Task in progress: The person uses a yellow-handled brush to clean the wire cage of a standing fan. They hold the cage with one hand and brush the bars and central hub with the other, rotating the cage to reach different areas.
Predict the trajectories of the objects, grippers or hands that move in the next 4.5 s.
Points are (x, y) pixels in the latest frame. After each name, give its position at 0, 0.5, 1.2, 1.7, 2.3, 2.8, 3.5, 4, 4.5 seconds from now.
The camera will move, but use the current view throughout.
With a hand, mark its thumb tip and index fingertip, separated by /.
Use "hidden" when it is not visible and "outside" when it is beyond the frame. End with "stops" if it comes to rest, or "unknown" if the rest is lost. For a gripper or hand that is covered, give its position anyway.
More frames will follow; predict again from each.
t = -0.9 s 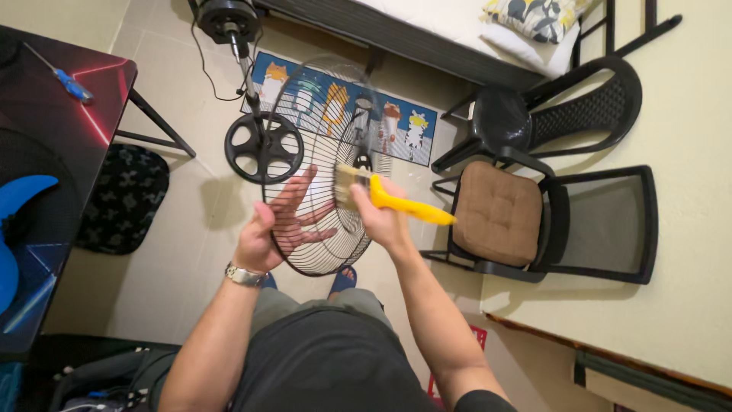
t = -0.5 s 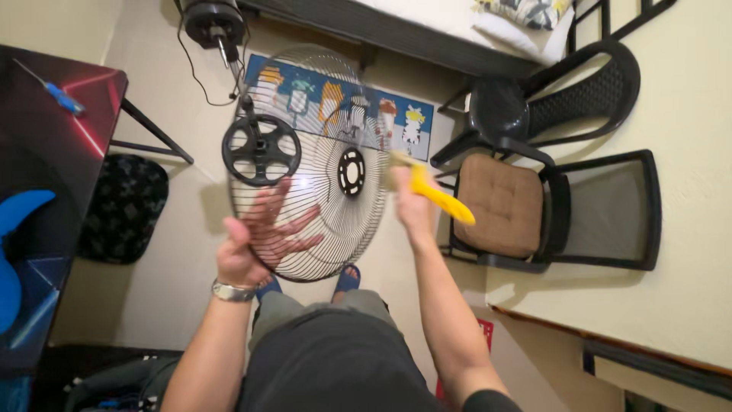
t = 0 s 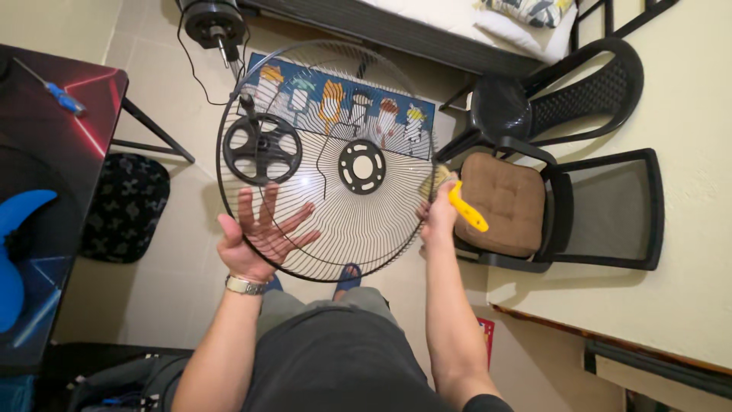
black wire fan cage: (327, 161) (331, 169) (320, 170) (311, 179) (316, 169) (311, 156) (303, 115) (92, 173) outside
yellow-handled brush: (455, 198) (466, 174) (379, 183) (359, 200) (387, 170) (385, 166) (413, 192) (339, 146) (34, 291)
left hand: (218, 216)/(245, 189) (266, 253)/(268, 182) (282, 270)/(296, 197) (315, 259)/(310, 188) (314, 264)/(310, 182) (308, 250)/(303, 172) (257, 255)/(259, 168) (143, 311)/(66, 234) (49, 338)/outside
right hand: (452, 178)/(448, 173) (458, 156)/(476, 145) (353, 176)/(358, 175) (320, 192)/(325, 197) (358, 168)/(360, 175) (352, 165)/(356, 170) (425, 175)/(404, 174) (315, 144)/(309, 127) (23, 305)/(6, 297)

